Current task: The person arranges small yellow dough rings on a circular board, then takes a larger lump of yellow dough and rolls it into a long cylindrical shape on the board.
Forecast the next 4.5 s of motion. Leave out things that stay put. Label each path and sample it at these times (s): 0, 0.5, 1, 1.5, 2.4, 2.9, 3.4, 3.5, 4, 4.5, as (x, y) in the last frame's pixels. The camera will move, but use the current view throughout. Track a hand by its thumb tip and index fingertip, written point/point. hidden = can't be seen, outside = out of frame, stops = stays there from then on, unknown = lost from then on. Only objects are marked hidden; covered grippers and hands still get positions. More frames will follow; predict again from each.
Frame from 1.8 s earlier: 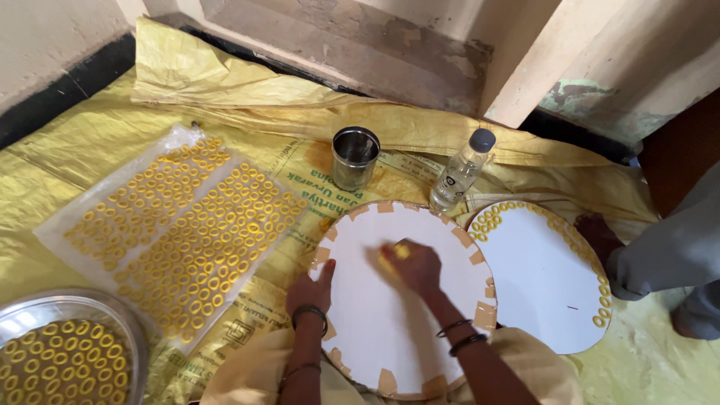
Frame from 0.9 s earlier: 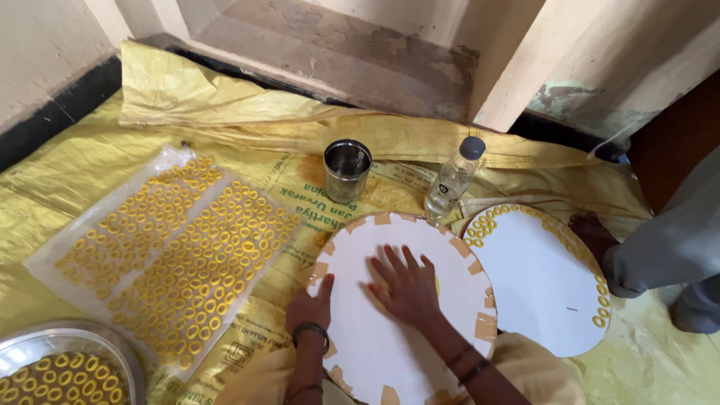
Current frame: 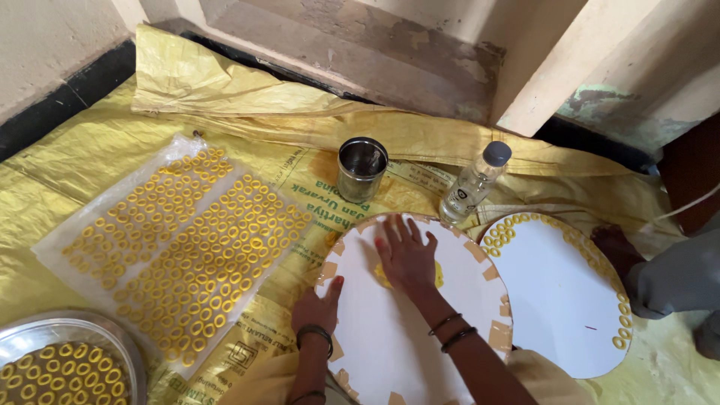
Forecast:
lump of yellow dough: (408, 273) (411, 322) (403, 288) (397, 281) (403, 314) (431, 300) (431, 313) (431, 313) (444, 279) (417, 292)
right hand: (381, 242)/(389, 220) (394, 348)/(410, 309) (402, 258)/(409, 230) (394, 260)/(399, 237) (378, 332)/(383, 297) (429, 268)/(435, 261) (404, 321)/(415, 289) (400, 323)/(415, 295) (440, 254)/(436, 270) (419, 252)/(412, 244)

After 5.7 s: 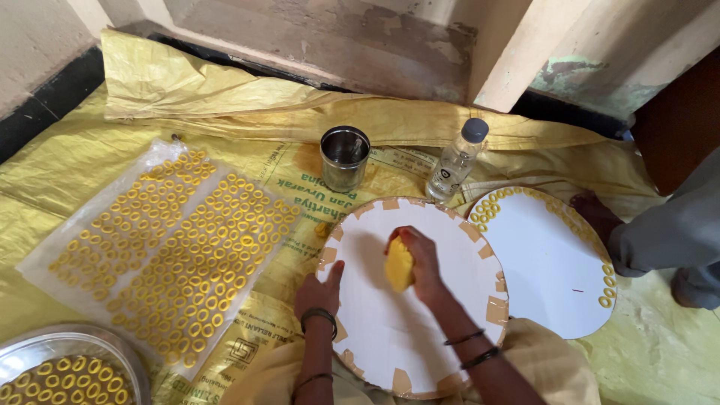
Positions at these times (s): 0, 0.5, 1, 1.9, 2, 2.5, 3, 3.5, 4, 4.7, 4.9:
lump of yellow dough: (399, 264) (420, 263) (435, 284) (422, 291) (422, 288) (420, 302) (424, 305) (410, 262) (416, 254) (407, 287) (417, 304)
right hand: (404, 236)/(392, 245) (443, 234)/(415, 227) (433, 257)/(435, 257) (400, 259)/(415, 270) (406, 248)/(419, 267) (397, 317)/(410, 287) (386, 304)/(404, 289) (398, 240)/(410, 249) (421, 267)/(417, 257) (391, 293)/(394, 265) (391, 333)/(401, 294)

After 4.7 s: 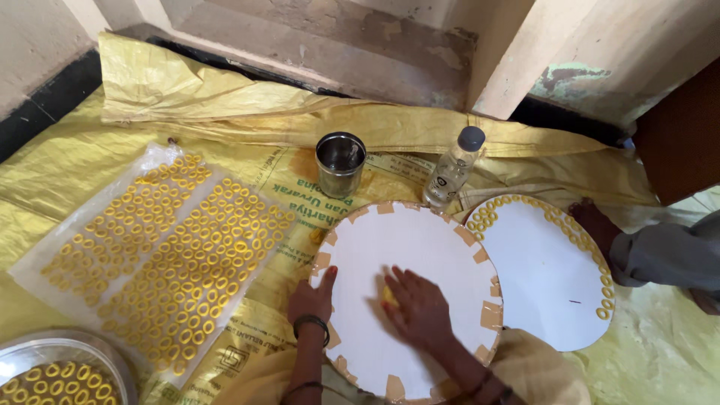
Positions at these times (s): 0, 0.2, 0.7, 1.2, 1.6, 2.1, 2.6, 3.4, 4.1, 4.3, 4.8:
lump of yellow dough: (403, 296) (412, 314) (401, 262) (404, 278) (413, 323) (404, 262) (403, 299) (409, 261) (409, 295) (406, 297) (405, 250)
right hand: (386, 302)/(390, 273) (386, 343)/(396, 304) (379, 225)/(394, 197) (379, 272)/(401, 237) (387, 359)/(406, 312) (390, 219)/(406, 190) (395, 301)/(393, 282) (393, 239)/(400, 215) (371, 316)/(383, 280) (371, 322)/(382, 285) (389, 212)/(399, 198)

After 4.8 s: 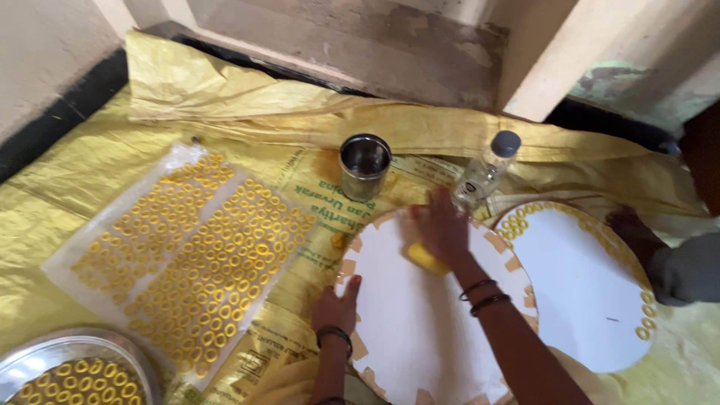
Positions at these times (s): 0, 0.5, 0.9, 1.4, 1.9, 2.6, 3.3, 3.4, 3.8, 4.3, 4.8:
lump of yellow dough: (429, 256) (424, 268) (425, 306) (420, 254) (417, 290) (442, 274) (433, 319) (436, 324) (423, 286) (433, 270) (429, 302)
right hand: (414, 217)/(423, 202) (406, 251)/(427, 224) (394, 343)/(421, 304) (399, 204)/(425, 182) (387, 297)/(417, 265) (433, 276)/(450, 253) (403, 327)/(427, 285) (394, 328)/(415, 297) (408, 254)/(417, 267) (445, 268)/(436, 262) (401, 306)/(419, 264)

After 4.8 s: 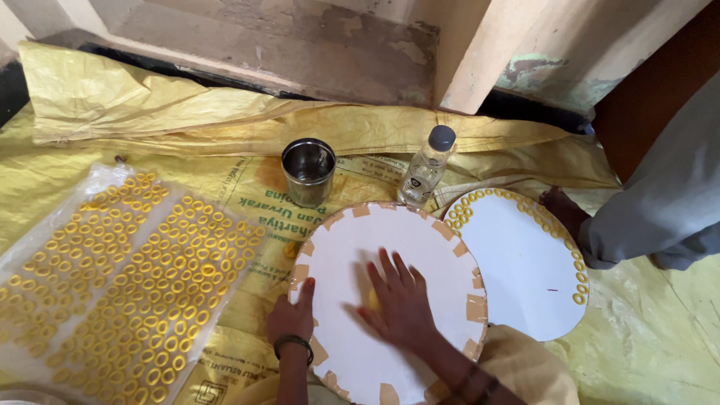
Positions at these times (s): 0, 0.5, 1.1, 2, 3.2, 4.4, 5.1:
lump of yellow dough: (386, 299) (386, 292) (379, 263) (384, 305) (379, 276) (368, 301) (359, 269)
right hand: (359, 307)/(373, 263) (352, 303)/(370, 295) (375, 253)/(380, 247) (372, 315)/(372, 278) (370, 268)/(383, 268) (336, 320)/(351, 288) (358, 249)/(363, 256)

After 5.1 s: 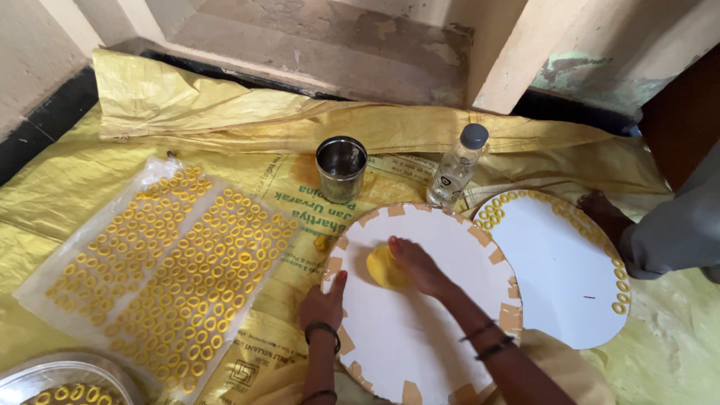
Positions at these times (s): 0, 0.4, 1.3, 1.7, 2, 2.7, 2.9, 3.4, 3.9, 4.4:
lump of yellow dough: (388, 267) (409, 272) (414, 312) (391, 276) (392, 265) (424, 290) (412, 284) (410, 251) (407, 299) (422, 285)
right hand: (388, 247)/(391, 254) (424, 292)/(424, 276) (384, 346)/(400, 310) (359, 285)/(379, 275) (356, 271)/(377, 262) (429, 284)/(453, 263) (379, 293)/(433, 260) (400, 238)/(415, 244) (393, 306)/(407, 294) (426, 329)/(428, 300)

